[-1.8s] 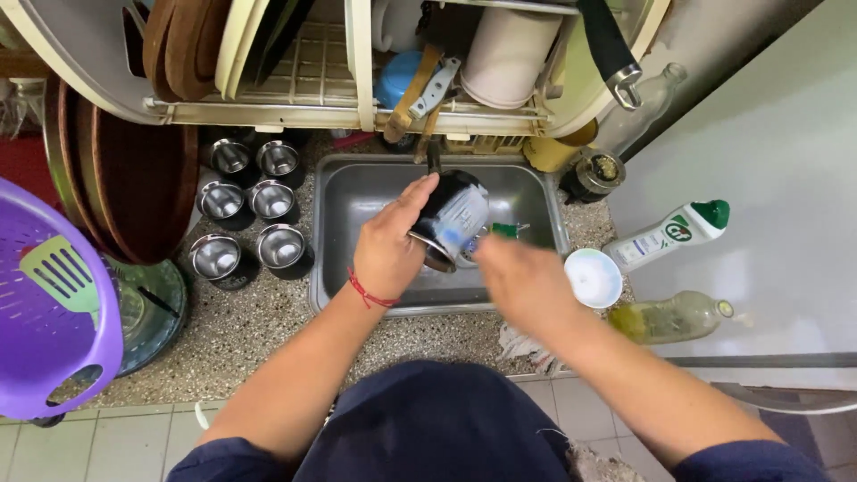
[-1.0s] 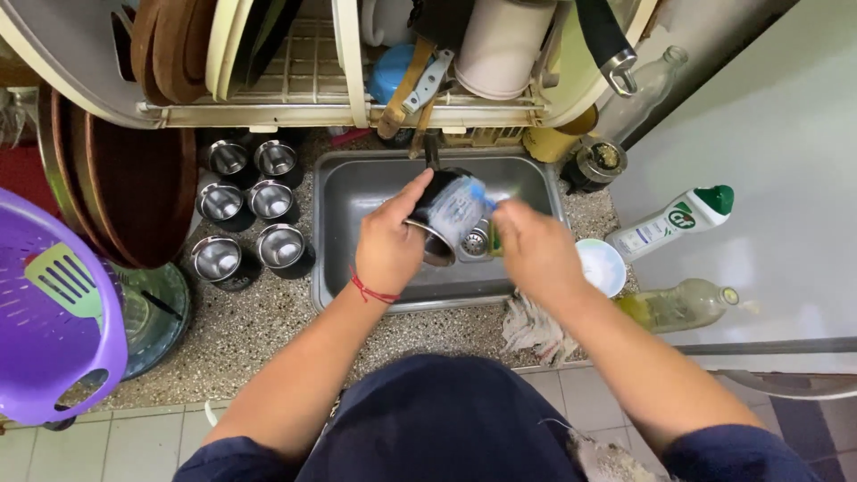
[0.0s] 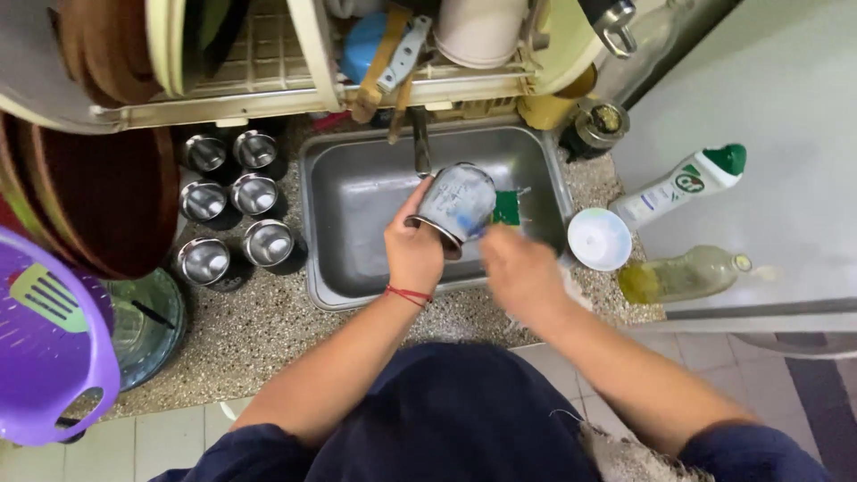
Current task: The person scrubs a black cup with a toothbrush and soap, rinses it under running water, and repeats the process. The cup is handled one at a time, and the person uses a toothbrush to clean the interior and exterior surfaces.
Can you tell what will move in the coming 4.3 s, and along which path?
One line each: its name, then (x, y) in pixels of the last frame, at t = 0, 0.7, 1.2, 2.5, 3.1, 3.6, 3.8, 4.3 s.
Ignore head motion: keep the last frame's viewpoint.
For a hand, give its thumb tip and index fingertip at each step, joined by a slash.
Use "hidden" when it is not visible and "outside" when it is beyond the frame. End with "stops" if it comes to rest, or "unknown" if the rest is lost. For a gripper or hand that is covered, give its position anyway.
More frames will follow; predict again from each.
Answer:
black cup with steel rim: (454, 206) (469, 213) (457, 215) (469, 263) (480, 239) (421, 260) (426, 271) (431, 264)
blue and yellow toothbrush: (479, 230) (503, 233) (518, 226) (552, 209) (522, 262) (480, 299) (475, 293) (473, 294)
left hand: (434, 209)/(433, 181) (464, 218)/(445, 176) (457, 220)/(435, 173) (445, 241)/(477, 210) (518, 285)/(449, 174) (377, 239)/(442, 244) (381, 251)/(452, 250) (386, 239)/(459, 256)
right hand: (485, 246)/(486, 251) (510, 240)/(508, 250) (523, 234)/(533, 255) (539, 244)/(524, 211) (518, 227)/(484, 238) (484, 298)/(470, 284) (480, 303)/(485, 300) (488, 305)/(489, 311)

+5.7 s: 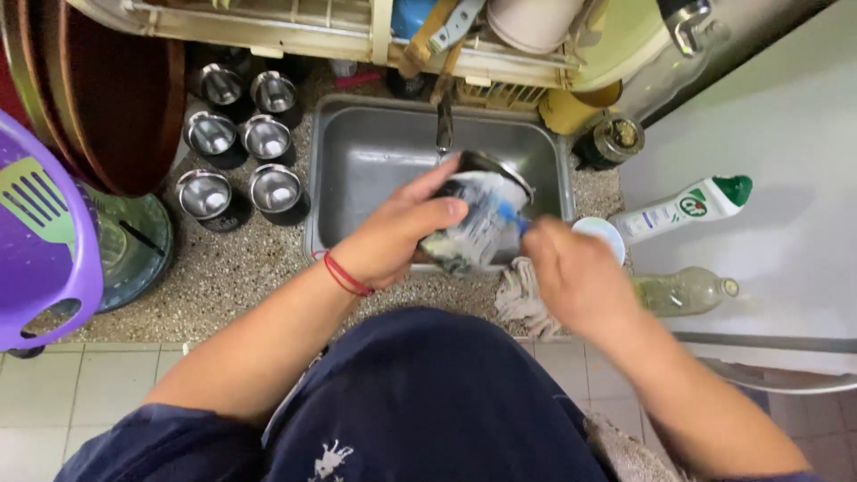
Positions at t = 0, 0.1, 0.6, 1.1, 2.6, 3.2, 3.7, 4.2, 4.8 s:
black cup with steel rim: (475, 212) (475, 211) (446, 188) (435, 172) (428, 177) (440, 167) (438, 189) (435, 161) (436, 167)
blue and yellow toothbrush: (521, 222) (499, 252) (590, 280) (608, 358) (591, 341) (590, 334) (462, 215) (468, 187) (460, 167)
left hand: (462, 203)/(457, 160) (471, 205)/(467, 148) (445, 180)/(444, 180) (438, 153)/(431, 161) (434, 200)/(433, 159) (426, 162)/(425, 143) (438, 162)/(443, 159) (458, 183)/(412, 121) (446, 186)/(433, 133)
right hand: (531, 240)/(537, 258) (507, 268)/(510, 285) (591, 295)/(575, 326) (610, 366)/(588, 377) (589, 351)/(575, 358) (576, 339)/(571, 348) (474, 175)/(455, 183) (458, 167)/(447, 160) (461, 152)/(438, 153)

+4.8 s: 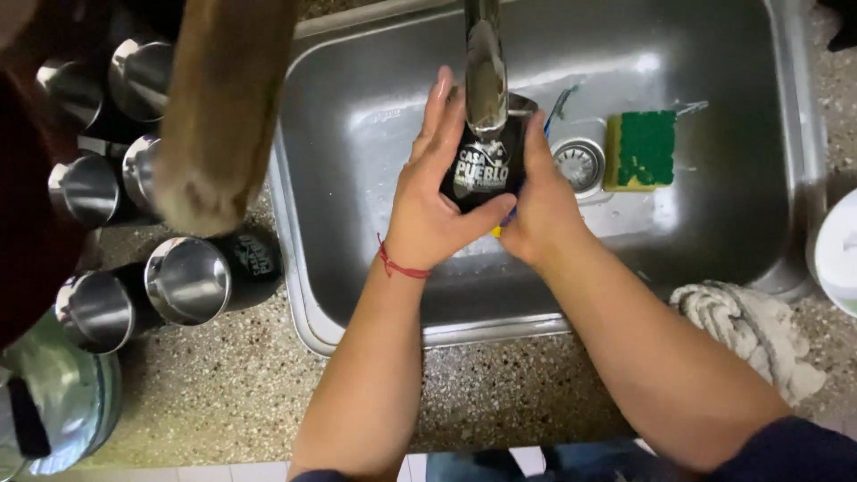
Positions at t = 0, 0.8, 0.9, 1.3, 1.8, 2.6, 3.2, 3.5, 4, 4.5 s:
black cup with steel rim: (487, 158) (474, 162) (481, 159) (469, 170) (422, 159) (481, 174) (458, 163) (526, 129) (453, 161) (518, 155)
blue and yellow toothbrush: (541, 141) (543, 161) (543, 161) (533, 153) (483, 157) (528, 139) (503, 218) (561, 163) (577, 135) (628, 174)
metal faucet spout: (483, 60) (483, 60) (483, 60) (483, 60) (483, 60) (483, 60) (483, 60) (483, 60) (483, 60) (593, 46)
left hand: (513, 194)/(464, 90) (494, 156)/(469, 116) (473, 132)/(466, 103) (466, 159)/(469, 121) (454, 164)/(418, 128) (438, 119)/(479, 148) (410, 122)/(431, 108) (475, 144)/(489, 94) (454, 163)/(456, 126) (484, 133)/(498, 144)
right hand: (539, 113)/(489, 112) (535, 133)/(494, 157) (534, 131)/(498, 138) (518, 126)/(505, 140) (490, 164)/(472, 182) (506, 114)/(514, 133) (490, 116)/(452, 145) (574, 102)/(548, 103) (551, 108)/(539, 101) (626, 117)/(588, 114)

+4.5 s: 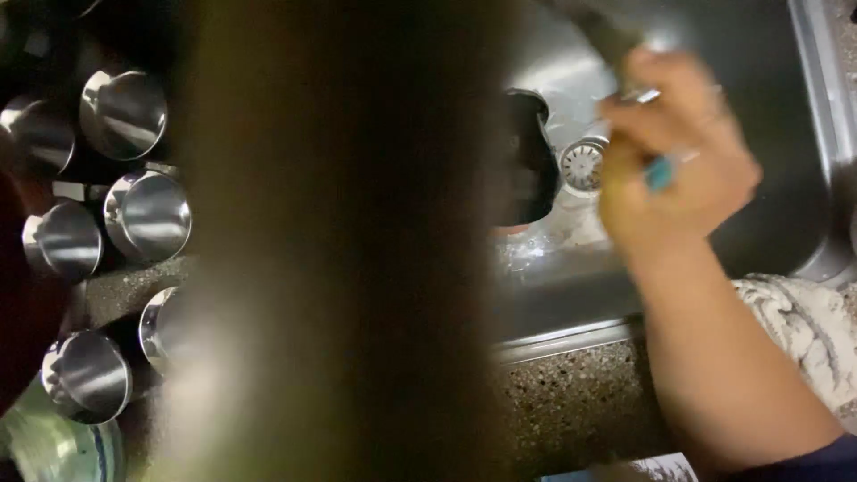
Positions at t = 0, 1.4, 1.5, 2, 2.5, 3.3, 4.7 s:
black cup with steel rim: (525, 161) (469, 160) (461, 158) (437, 175) (432, 177) (412, 148) (429, 208)
blue and yellow toothbrush: (656, 174) outside (770, 282) (507, 187) (498, 166) (463, 183) (464, 201)
metal faucet spout: (605, 37) (671, 63) stops
left hand: (487, 141)/(501, 151) (441, 119)/(464, 109) (429, 119)/(450, 106) (419, 124)/(446, 120) (390, 104)/(441, 124) (357, 122)/(387, 113) (418, 143)/(419, 175)
right hand: (648, 112)/(606, 112) outside/(853, 276) (771, 291)/(749, 240) (499, 192)/(493, 183) (499, 173)/(504, 186) (469, 186)/(476, 204) (473, 206)/(482, 210)

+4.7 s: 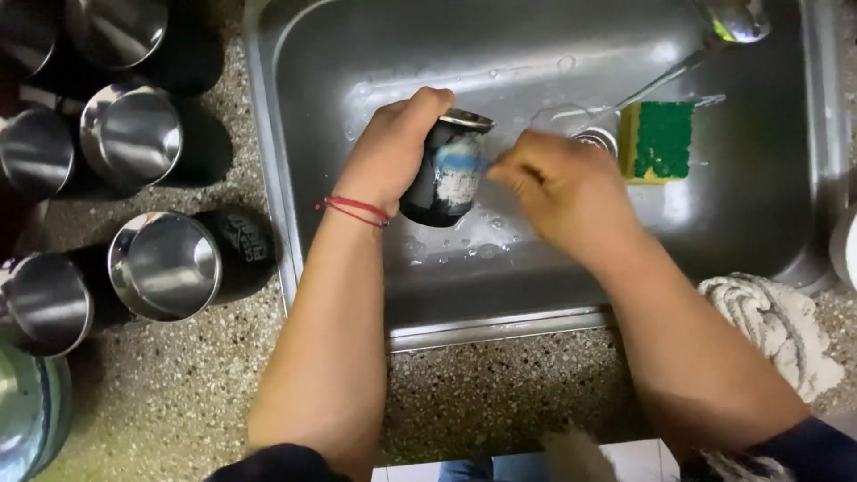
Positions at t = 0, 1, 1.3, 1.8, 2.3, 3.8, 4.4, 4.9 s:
blue and yellow toothbrush: (482, 166) (469, 186) (495, 148) (490, 163) (507, 168) (492, 193) (501, 191) (513, 182)
left hand: (446, 94)/(440, 131) (444, 88)/(435, 127) (447, 86)/(441, 129) (430, 76)/(453, 124) (440, 87)/(457, 131) (428, 90)/(450, 123) (439, 91)/(439, 125) (446, 92)/(443, 125)
right hand: (491, 172)/(499, 178) (474, 195)/(495, 196) (504, 155)/(529, 165) (501, 173)/(521, 183) (513, 175)/(530, 169) (506, 196)/(512, 201) (512, 198)/(522, 197) (521, 187)/(535, 186)

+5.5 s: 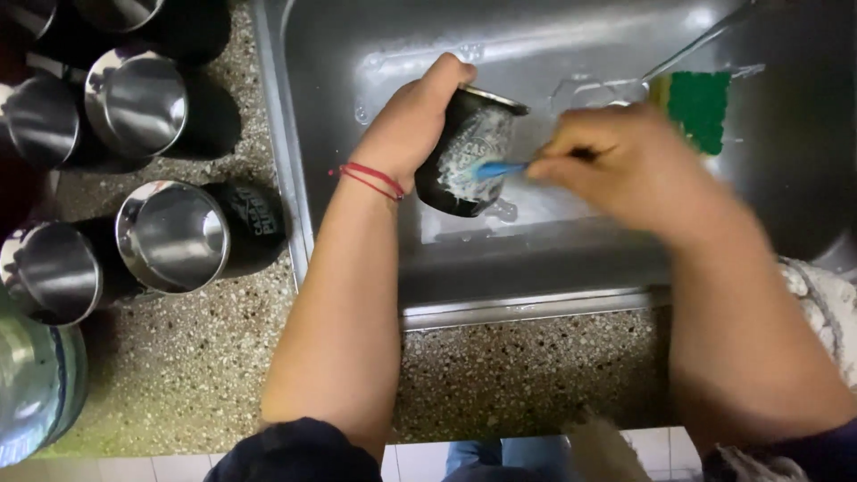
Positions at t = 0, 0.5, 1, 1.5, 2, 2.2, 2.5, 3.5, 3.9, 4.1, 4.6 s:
blue and yellow toothbrush: (518, 167) (504, 168) (515, 172) (498, 186) (490, 177) (511, 164) (483, 173) (521, 145) (495, 183) (495, 193) (501, 145)
left hand: (468, 65)/(456, 106) (465, 63)/(453, 107) (444, 48)/(450, 86) (459, 58)/(460, 94) (451, 56)/(449, 100) (443, 49)/(443, 92) (465, 69)/(443, 107) (441, 59)/(450, 97) (447, 70)/(457, 95) (453, 66)/(463, 99) (460, 74)/(448, 115)
right hand: (529, 175)/(546, 181) (513, 175)/(534, 178) (524, 182)/(540, 177) (506, 193)/(525, 195) (497, 184)/(512, 186) (517, 170)/(538, 177) (497, 179)/(528, 180) (533, 151)/(550, 155) (512, 184)/(523, 193) (506, 199)/(523, 199) (513, 150)/(523, 165)

